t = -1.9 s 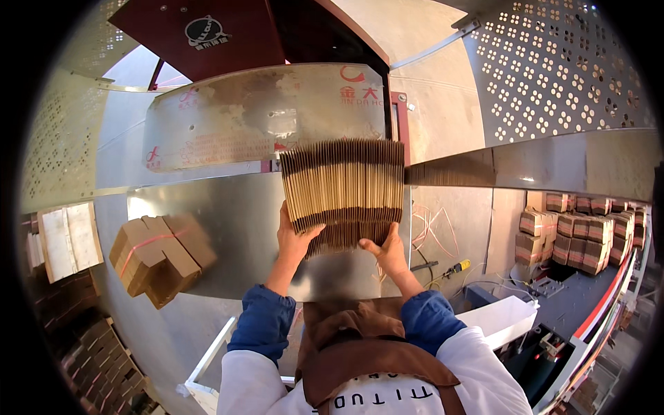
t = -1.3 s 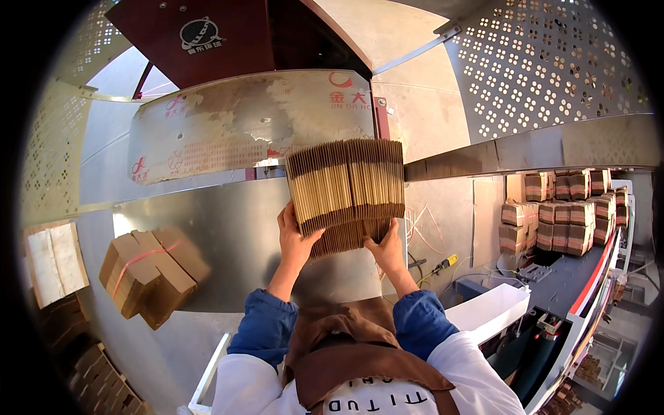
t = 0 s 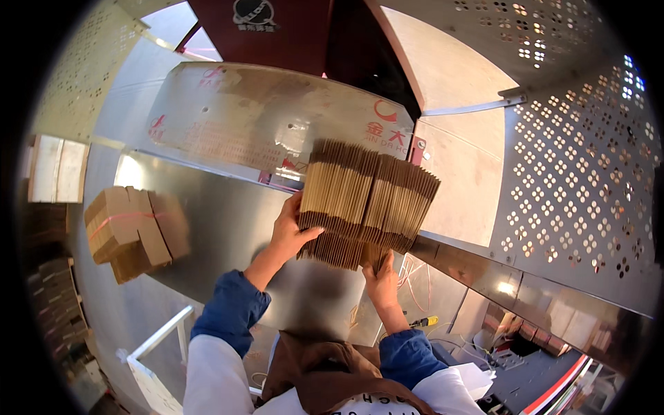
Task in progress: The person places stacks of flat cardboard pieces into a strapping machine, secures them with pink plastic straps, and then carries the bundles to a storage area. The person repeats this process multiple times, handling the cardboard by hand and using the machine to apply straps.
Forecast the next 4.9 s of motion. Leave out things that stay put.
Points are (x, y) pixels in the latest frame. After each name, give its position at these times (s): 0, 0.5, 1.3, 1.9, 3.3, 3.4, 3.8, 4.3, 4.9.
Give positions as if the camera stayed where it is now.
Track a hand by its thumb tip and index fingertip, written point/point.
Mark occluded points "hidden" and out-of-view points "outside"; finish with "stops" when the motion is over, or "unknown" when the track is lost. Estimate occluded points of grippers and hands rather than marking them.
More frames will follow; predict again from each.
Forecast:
stack of flat cardboard pieces: (365, 202) (366, 200) (367, 198) (363, 200) (317, 328) (320, 330) (309, 307) (357, 307) (286, 309)
left hand: (319, 229)/(303, 192) (323, 225)/(308, 187) (323, 226)/(310, 184) (325, 226)/(312, 186) (285, 293)/(284, 271) (287, 294)/(288, 272) (262, 261)/(270, 260) (288, 263)/(304, 266) (128, 282)/(137, 283)
right hand: (365, 265)/(389, 250) (368, 262)/(394, 245) (366, 264)/(391, 248) (368, 263)/(395, 245) (364, 287)/(355, 281) (374, 287)/(360, 279) (317, 333)/(331, 300) (357, 321)/(380, 290) (168, 232)/(182, 216)

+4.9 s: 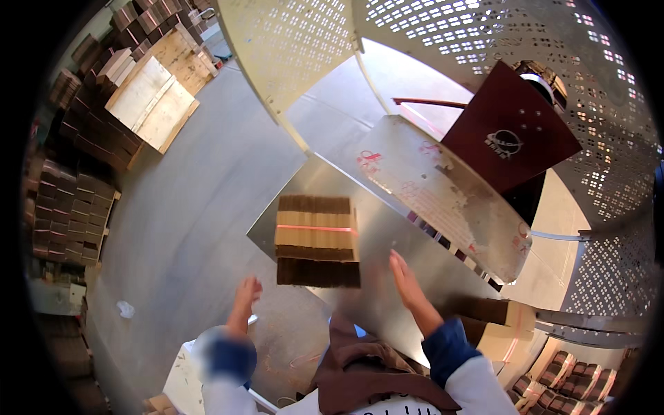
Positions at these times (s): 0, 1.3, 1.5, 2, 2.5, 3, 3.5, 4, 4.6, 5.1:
stack of flat cardboard pieces: (498, 330) (501, 326) (489, 328) (483, 330) (483, 328) (489, 294) (502, 285) (520, 287) stops
pink-strapped cardboard bundle: (316, 239) (415, 288) (424, 285) (446, 296) (450, 293) (448, 248) (472, 238) (473, 242) stops
left hand: (255, 276)/(259, 280) (405, 272)/(387, 257) (414, 269)/(394, 256) (439, 280)/(423, 260) (441, 277)/(428, 255) (427, 248)/(418, 244) (458, 232)/(447, 228) (458, 226)/(447, 229) (451, 222)/(449, 228) (450, 224)/(448, 228)
right hand: (394, 262)/(396, 252) (509, 328)/(531, 321) (505, 342)/(507, 334) (501, 346)/(502, 339) (502, 350)/(502, 340) (503, 322)/(501, 323) (514, 317)/(512, 320) (503, 278)/(514, 262) (501, 285)/(508, 267) (499, 285)/(506, 267)

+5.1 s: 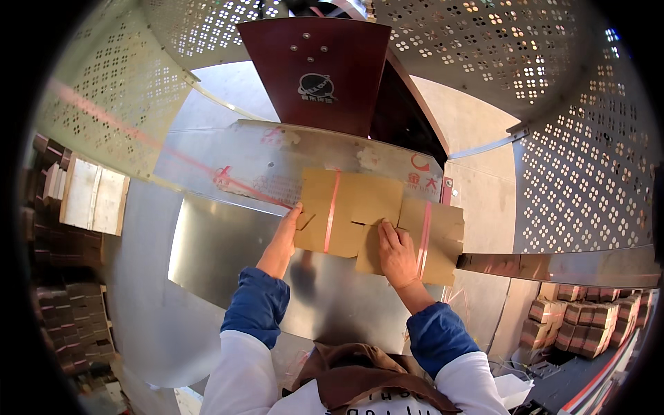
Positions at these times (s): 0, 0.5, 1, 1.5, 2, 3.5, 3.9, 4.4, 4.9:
stack of flat cardboard pieces: (417, 239) (416, 239) (418, 242) (416, 238) (410, 237) (175, 251) (175, 251) (175, 251) hidden
pink-strapped cardboard bundle: (344, 211) (346, 211) (347, 211) (347, 207) (346, 207) (162, 306) stops
left hand: (299, 203)/(309, 206) (301, 205)/(309, 208) (301, 204)/(306, 210) (303, 200)/(308, 205) (300, 201)/(307, 204) (232, 345)/(236, 347) outside outside outside
right hand: (386, 247)/(384, 225) (385, 247)/(383, 226) (383, 248)/(382, 226) (383, 245)/(382, 224) (419, 235)/(431, 217) (193, 290)/(179, 280) (247, 354)/(240, 350) (256, 404)/(251, 400) outside

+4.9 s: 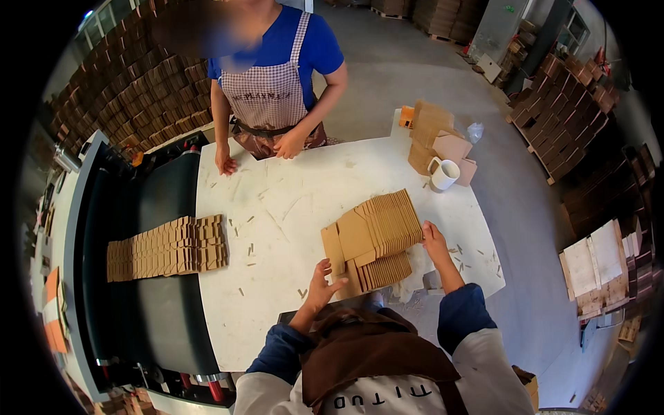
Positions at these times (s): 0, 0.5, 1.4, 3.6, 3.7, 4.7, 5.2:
stack of flat cardboard pieces: (373, 243) (357, 244) stops
left hand: (345, 282)/(326, 261) (358, 276)/(330, 241) (356, 244)/(335, 235) stops
right hand: (422, 227)/(420, 225) (377, 240)/(379, 228) stops

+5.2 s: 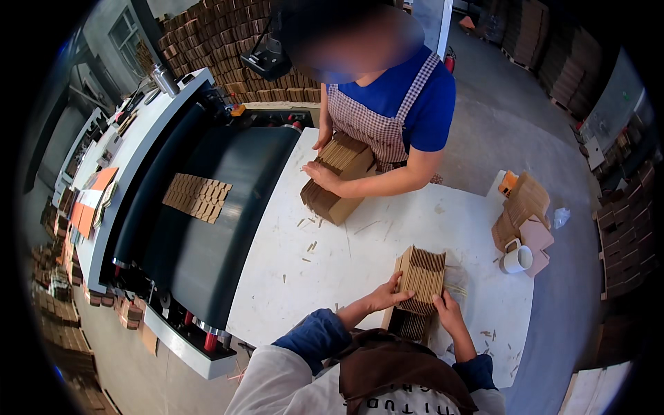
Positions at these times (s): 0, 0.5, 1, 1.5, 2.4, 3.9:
left hand: (413, 293)/(400, 273) (412, 293)/(399, 272) (413, 293)/(400, 272) (415, 292)/(401, 272) (415, 292)/(400, 273) (360, 312)/(345, 275)

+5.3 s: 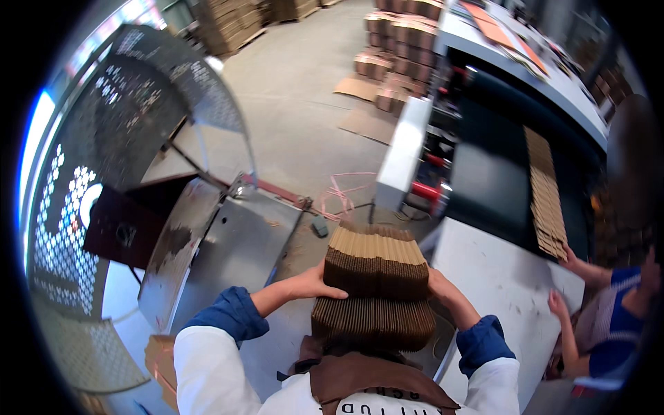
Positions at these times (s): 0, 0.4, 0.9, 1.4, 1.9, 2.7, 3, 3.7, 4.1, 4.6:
stack of flat cardboard pieces: (375, 288) (265, 264) (256, 256) (230, 225) (234, 228) (236, 226) (224, 219) (221, 215) (221, 213) (218, 209)
left hand: (344, 296)/(348, 262) (229, 267)/(241, 271) (231, 264)/(242, 273) (237, 252)/(212, 253) (244, 251)/(219, 254) (243, 250)/(214, 249) (225, 244)/(203, 243) (221, 240)/(202, 244) (221, 240)/(203, 242) (219, 235)/(201, 237)
right hand: (421, 263)/(409, 274) (280, 225)/(290, 235) (262, 223)/(273, 226) (240, 195)/(242, 198) (257, 223)/(260, 209) (264, 222)/(267, 209) (254, 218)/(252, 203) stops

